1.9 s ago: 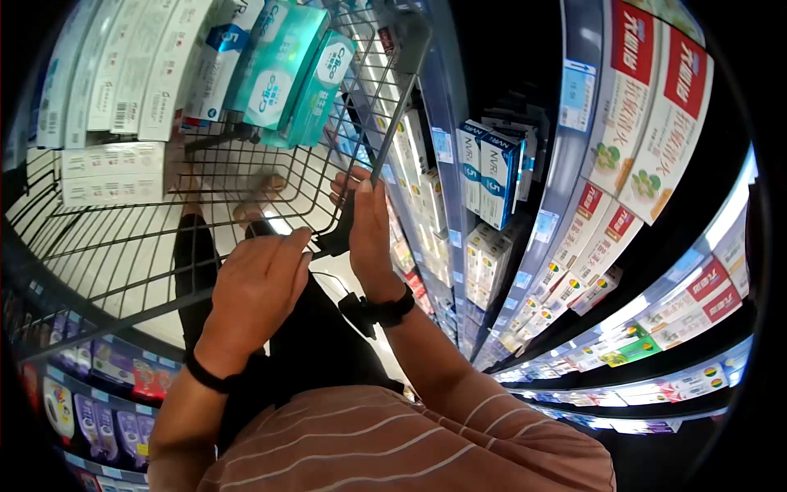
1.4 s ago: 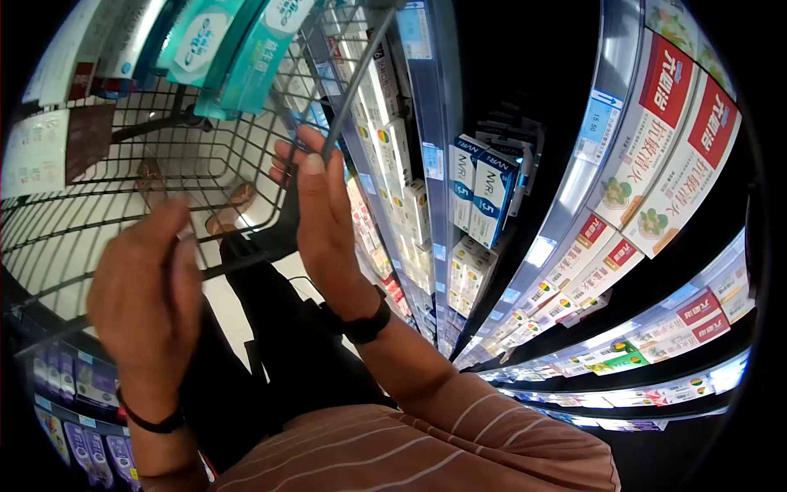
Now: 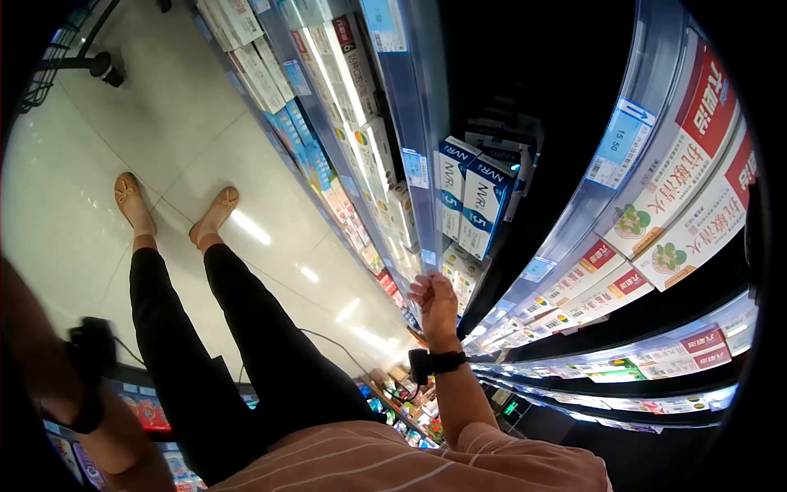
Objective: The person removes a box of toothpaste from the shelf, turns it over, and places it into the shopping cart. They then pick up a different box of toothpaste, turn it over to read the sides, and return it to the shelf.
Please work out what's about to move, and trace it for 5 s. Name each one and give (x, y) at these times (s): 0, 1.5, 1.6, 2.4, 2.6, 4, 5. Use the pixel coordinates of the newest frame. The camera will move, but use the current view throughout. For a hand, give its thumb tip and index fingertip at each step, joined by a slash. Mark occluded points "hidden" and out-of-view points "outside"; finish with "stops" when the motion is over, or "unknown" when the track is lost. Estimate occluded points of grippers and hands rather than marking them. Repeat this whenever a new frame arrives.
wire shopping cart: (61, 55) (138, 25) stops
blue and white NVR toothpaste box: (451, 189) (451, 189) (451, 189) (453, 205) (452, 204) (457, 228) (458, 226)
right hand: (437, 278)/(430, 272) (466, 227)/(506, 210) (469, 225)/(507, 210) (466, 237)/(490, 220) (462, 232)/(482, 215) (494, 223)/(503, 205) (509, 206)/(525, 192)

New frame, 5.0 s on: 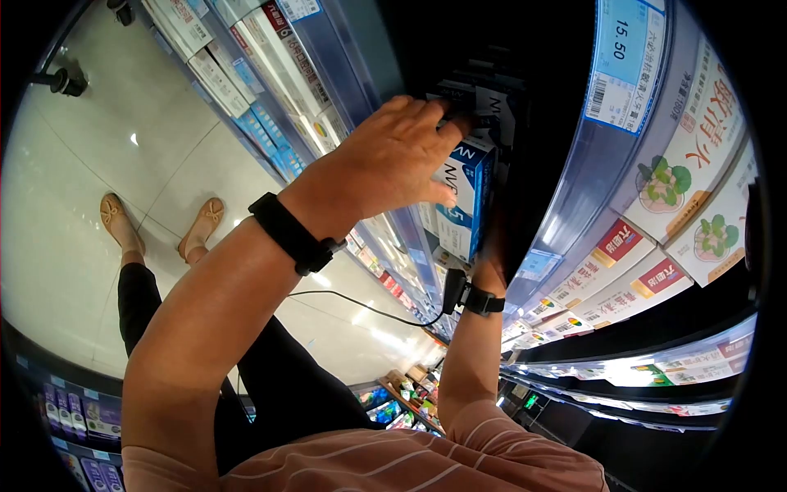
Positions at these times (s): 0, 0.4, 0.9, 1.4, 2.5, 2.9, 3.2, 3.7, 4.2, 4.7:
blue and white NVR toothpaste box: (465, 202) (464, 201) (461, 200) (458, 212) (451, 197) (448, 199) (449, 206) stops
blue and white NVR toothpaste box: (429, 218) (429, 217) (428, 215) (426, 215) (412, 182) (409, 186) hidden hidden hidden hidden
left hand: (446, 197)/(460, 125) (441, 197)/(453, 128) (443, 196)/(468, 121) (514, 184)/(497, 130) (502, 102)/(483, 109) (514, 99)/(487, 94) (495, 91)/(473, 95) (478, 111)/(483, 76) (472, 110)/(482, 94) (474, 97)/(476, 84)
right hand: (499, 188)/(518, 171) (499, 201)/(512, 187) (504, 212)/(505, 195) (501, 235)/(497, 208) (481, 231)/(472, 210) (483, 225)/(473, 204) stops

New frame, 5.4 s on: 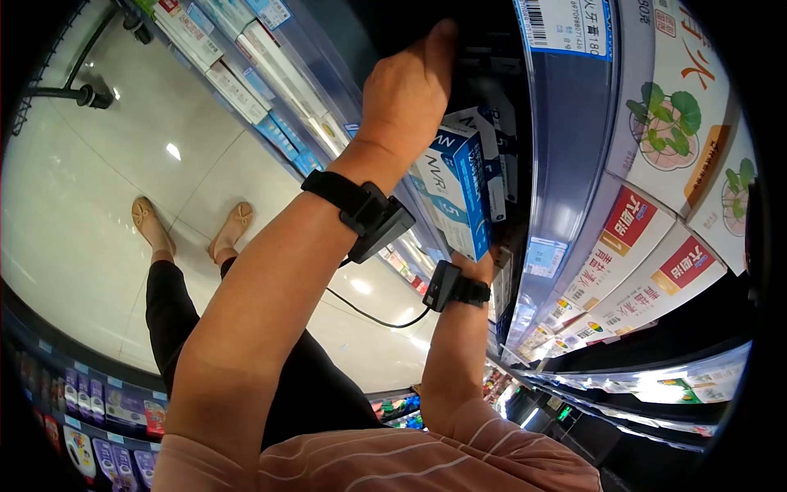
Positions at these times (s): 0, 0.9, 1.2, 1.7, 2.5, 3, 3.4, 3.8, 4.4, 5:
blue and white NVR toothpaste box: (456, 194) (456, 201) (457, 205) (458, 204) (456, 207) (459, 206) (463, 206) (449, 198) (440, 202) (460, 219)
left hand: (446, 38)/(446, 44) (472, 72)/(469, 63) (486, 86)/(470, 82) (503, 108)/(481, 98) (471, 106)/(463, 97) (474, 120)/(458, 95) (482, 181)/(453, 107) (496, 139)/(457, 84) (489, 162)/(447, 97) (487, 196)/(476, 132)
right hand: (473, 217)/(478, 205) (504, 226)/(490, 199) (506, 228)/(490, 201) (515, 227)/(496, 198) (503, 227)/(492, 204) (471, 228)/(488, 210) (510, 222)/(491, 198) (501, 221)/(491, 197) (508, 219)/(491, 196) (463, 224)/(495, 200)

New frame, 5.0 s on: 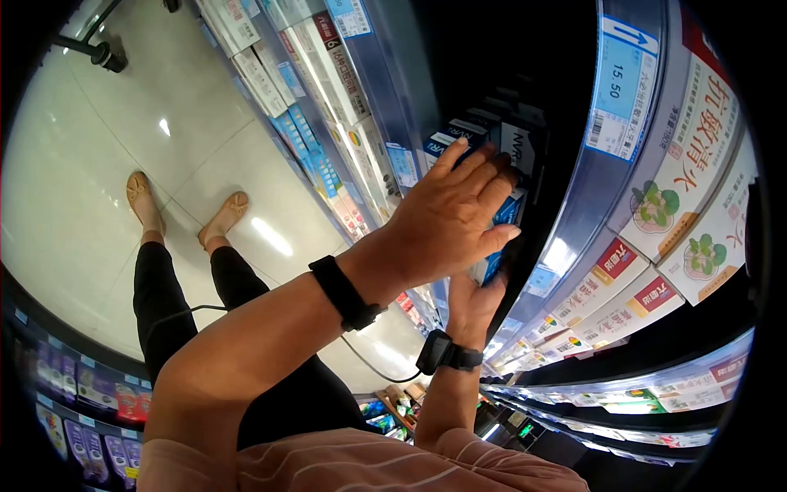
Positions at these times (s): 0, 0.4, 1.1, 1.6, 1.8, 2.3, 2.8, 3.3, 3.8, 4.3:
blue and white NVR toothpaste box: (496, 246) (487, 234) (478, 219) stops
left hand: (512, 228)/(512, 176) (528, 191)/(524, 151) (548, 172)/(530, 145) (537, 171)/(530, 141) (534, 174)/(541, 147) (512, 178)/(520, 161) (544, 161)/(528, 110) unknown
right hand: (479, 246)/(504, 227) (516, 246)/(514, 224) (526, 245)/(520, 223) (476, 245)/(514, 233) (479, 242)/(508, 231) (484, 234)/(502, 225) (503, 265)/(493, 242) (427, 300)/(403, 288) (304, 319)/(274, 299) (205, 303)/(190, 282)

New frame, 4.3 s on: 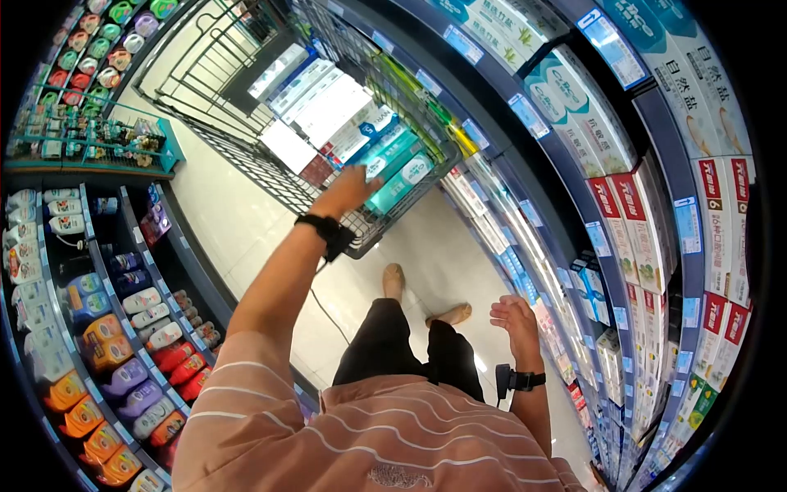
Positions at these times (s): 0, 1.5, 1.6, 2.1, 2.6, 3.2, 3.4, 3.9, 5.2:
blue and white NVR toothpaste box: (369, 137) (393, 136) (394, 139) (374, 163) (548, 425) (551, 459) (550, 459) (550, 467) (566, 445)
left hand: (381, 183)/(364, 176) (397, 147)/(385, 123) (395, 151)/(383, 125) (359, 146)/(331, 130) (531, 383)/(529, 374) (553, 438)/(538, 420) (549, 438)/(531, 425) (551, 444)/(530, 438) (545, 416)/(564, 393)
right hand: (510, 301)/(501, 301) (493, 327)/(484, 328) (493, 326)/(484, 327) (508, 329)/(502, 323) (561, 422)/(571, 400) (568, 448)/(559, 438) (564, 447)/(554, 437) (565, 455)/(557, 445) (558, 445)/(579, 430)

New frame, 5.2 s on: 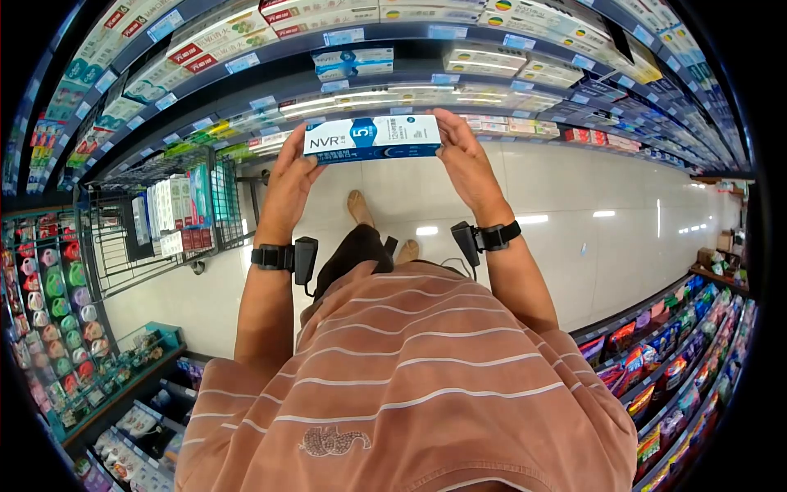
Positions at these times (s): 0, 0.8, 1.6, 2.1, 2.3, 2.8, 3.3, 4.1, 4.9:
blue and white NVR toothpaste box: (371, 137) (358, 71) (359, 59) (357, 62) (357, 63) (355, 64) (357, 60) stops
left hand: (308, 159)/(309, 127) (317, 64)/(309, 72) (323, 60)/(318, 63) (321, 65)/(318, 68) (314, 69)/(316, 65) (315, 71)/(313, 60) (313, 62)/(309, 65) (304, 266)/(302, 277) (294, 117)/(292, 118)
right hand: (441, 152)/(432, 112) (399, 63)/(402, 66) (391, 48)/(391, 52) (392, 50)/(390, 52) (391, 51)/(388, 53) (391, 49)/(388, 52) (396, 52)/(396, 54) (494, 248)/(489, 252) (421, 95)/(431, 84)

